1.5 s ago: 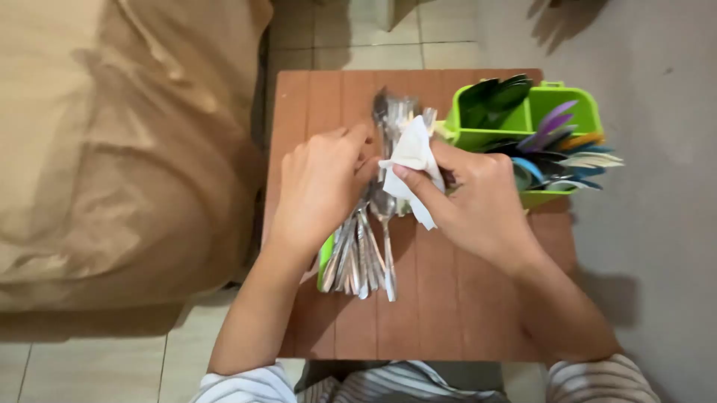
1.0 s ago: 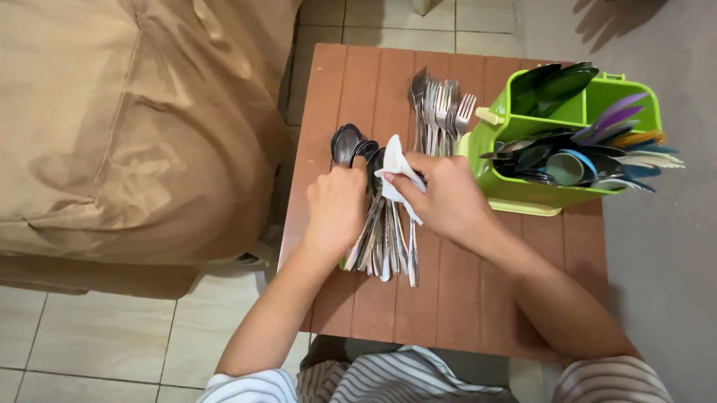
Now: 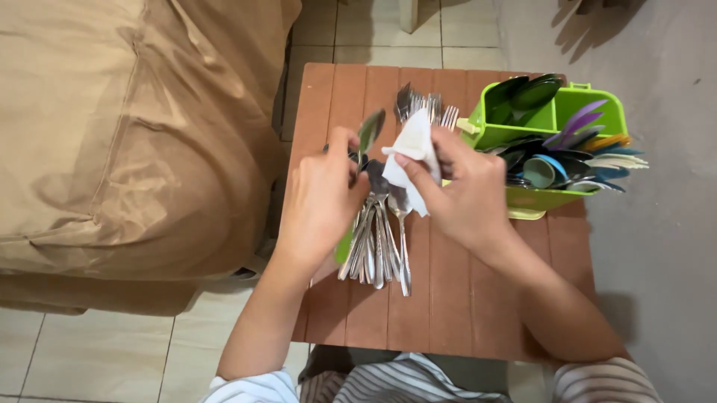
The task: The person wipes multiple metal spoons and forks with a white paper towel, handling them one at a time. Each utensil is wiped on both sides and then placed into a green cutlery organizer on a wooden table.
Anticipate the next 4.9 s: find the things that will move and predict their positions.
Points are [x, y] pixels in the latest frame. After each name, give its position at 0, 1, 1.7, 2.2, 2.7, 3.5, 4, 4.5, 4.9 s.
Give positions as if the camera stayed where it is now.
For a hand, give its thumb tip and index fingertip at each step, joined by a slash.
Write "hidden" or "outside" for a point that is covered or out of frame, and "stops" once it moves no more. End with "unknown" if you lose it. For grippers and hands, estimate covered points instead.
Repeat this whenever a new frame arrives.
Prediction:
white paper towel: [411, 157] [607, 61] [613, 68] [577, 73] [634, 61] [573, 83] [677, 76] [639, 71] [611, 75]
green-handled spoon: [357, 179] [564, 123] [563, 134] [539, 121] [557, 128] [534, 126] [560, 148] [549, 144] [560, 126]
left hand: [361, 175]/[355, 149] [547, 137]/[557, 87] [539, 172]/[532, 152] [520, 156]/[513, 145] [529, 166]/[511, 153] [512, 162]/[502, 145] [531, 181]/[517, 171] [521, 188]/[507, 170] [534, 164]/[516, 151]
right hand: [399, 155]/[410, 152] [571, 74]/outside [591, 67]/[589, 109] [556, 77]/[540, 85] [604, 68]/[596, 68] [551, 92]/[535, 84] [642, 65]/[611, 78] [596, 67]/[599, 85] [583, 81]/[568, 75]

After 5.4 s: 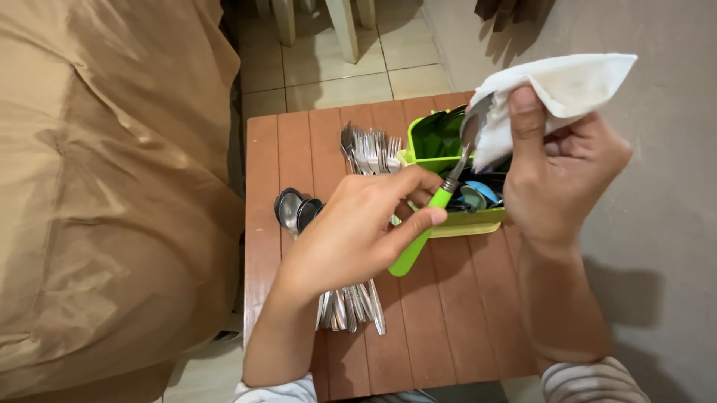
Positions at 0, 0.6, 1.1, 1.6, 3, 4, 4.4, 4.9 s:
white paper towel: [547, 95] [521, 110] [498, 121] [570, 101] [478, 133] [517, 106] [479, 137] [476, 131]
green-handled spoon: [455, 177] [446, 172] [460, 178] [480, 196] [458, 154] [475, 136] [465, 113] [479, 115]
left hand: [443, 211]/[435, 192] [440, 213]/[434, 185] [449, 213]/[447, 190] [462, 209]/[493, 215] [459, 191]/[443, 169] [458, 192]/[451, 186] [445, 178]/[442, 168] [449, 180]/[451, 157]
right hand: [520, 90]/[516, 106] [482, 119]/[487, 121] [472, 127]/[474, 129] [544, 118]/[521, 128] [451, 163]/[445, 131] [488, 126]/[480, 120] [474, 175]/[460, 187] [458, 152]/[521, 102]

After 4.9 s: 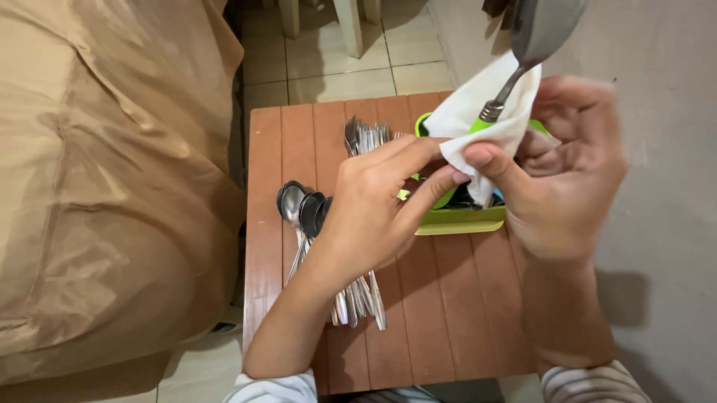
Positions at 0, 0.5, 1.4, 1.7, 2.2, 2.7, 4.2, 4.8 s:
white paper towel: [488, 125] [442, 187] [426, 206] [409, 211] [418, 203] [405, 217] [415, 194] [419, 191]
green-handled spoon: [493, 110] [457, 144] [420, 158] [345, 128] [408, 153] [321, 125] [408, 146] [416, 158]
left hand: [460, 174]/[462, 151] [423, 151]/[412, 115] [432, 149]/[431, 134] [334, 104]/[337, 82] [420, 137]/[418, 126] [295, 110]/[300, 79] [415, 133]/[413, 112] [418, 130]/[417, 113]
right hand: [469, 146]/[534, 97] [452, 180]/[437, 170] [426, 168]/[436, 196] [411, 196]/[400, 195] [413, 168]/[428, 197] [408, 196]/[394, 192] [412, 167]/[413, 175] [413, 160]/[416, 174]

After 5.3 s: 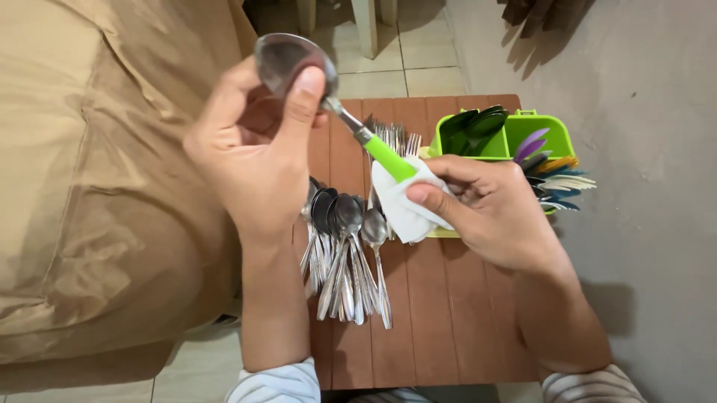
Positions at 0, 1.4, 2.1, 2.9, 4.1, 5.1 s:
white paper towel: [408, 201] [528, 143] [526, 145] [478, 173] [388, 226] [479, 122]
all-metal spoon: hidden hidden hidden hidden [368, 251] [440, 159]
left hand: [315, 77]/[297, 60] [437, 114]/[469, 100] [443, 126]/[448, 115] [413, 147]/[407, 125] [358, 230]/[353, 220] [444, 118]/[453, 78]
right hand: [410, 195]/[398, 173] [531, 127]/[533, 127] [528, 129]/[534, 127] [475, 164]/[480, 151] [385, 220]/[383, 209] [481, 130]/[488, 116]

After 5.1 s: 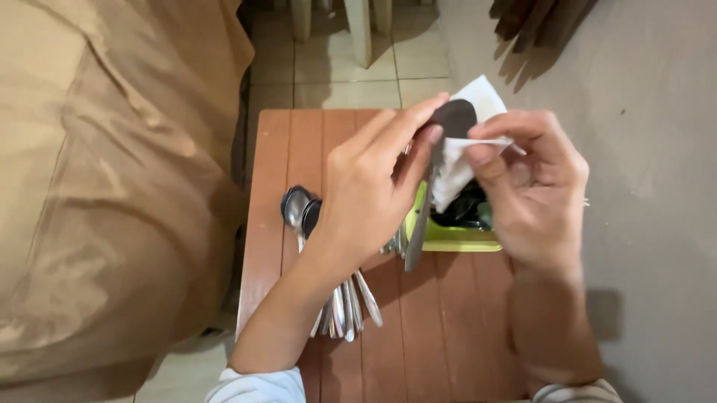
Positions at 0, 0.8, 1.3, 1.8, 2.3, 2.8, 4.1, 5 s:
white paper towel: [470, 140] [490, 137] [478, 138] [482, 137] [482, 135] [481, 132] [499, 93] [515, 80]
all-metal spoon: [431, 177] [457, 177] [470, 172] stops
left hand: [436, 136]/[445, 96] [454, 141]/[466, 125] [482, 182]/[475, 195] [477, 184]/[462, 204] [474, 182]/[462, 196] [474, 189]/[459, 193] [482, 182]/[470, 191] [477, 184]/[462, 198]
right hand: [473, 148]/[479, 133] [479, 144]/[477, 158] [475, 142]/[476, 146] [474, 138]/[479, 135] [474, 132]/[483, 135] [466, 135]/[484, 145] [481, 101]/[491, 104] [499, 80]/[509, 98]

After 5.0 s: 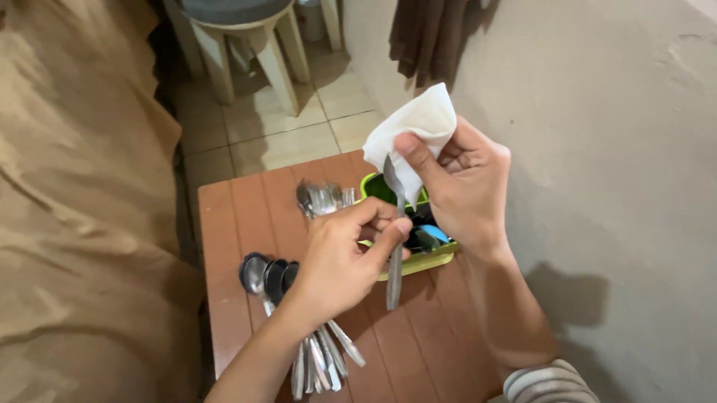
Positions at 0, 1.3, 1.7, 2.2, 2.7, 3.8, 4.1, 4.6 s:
white paper towel: [412, 134] [385, 180] [384, 178] [379, 181] [385, 180] [388, 184] [421, 147] [422, 151]
all-metal spoon: [400, 215] [383, 223] [387, 220] [383, 225] [385, 221] [381, 217] [396, 226] [400, 226]
left hand: [407, 221]/[400, 235] [394, 228]/[381, 239] [396, 223]/[384, 241] [394, 229]/[379, 245] [394, 227]/[386, 236] [390, 223]/[384, 234] [401, 234]/[392, 246] [404, 237]/[397, 246]
right hand: [400, 137]/[413, 147] [378, 186]/[385, 179] [377, 191]/[380, 182] [374, 193]/[378, 181] [378, 192]/[381, 181] [378, 189]/[379, 172] [411, 147]/[421, 154] [409, 156]/[420, 151]

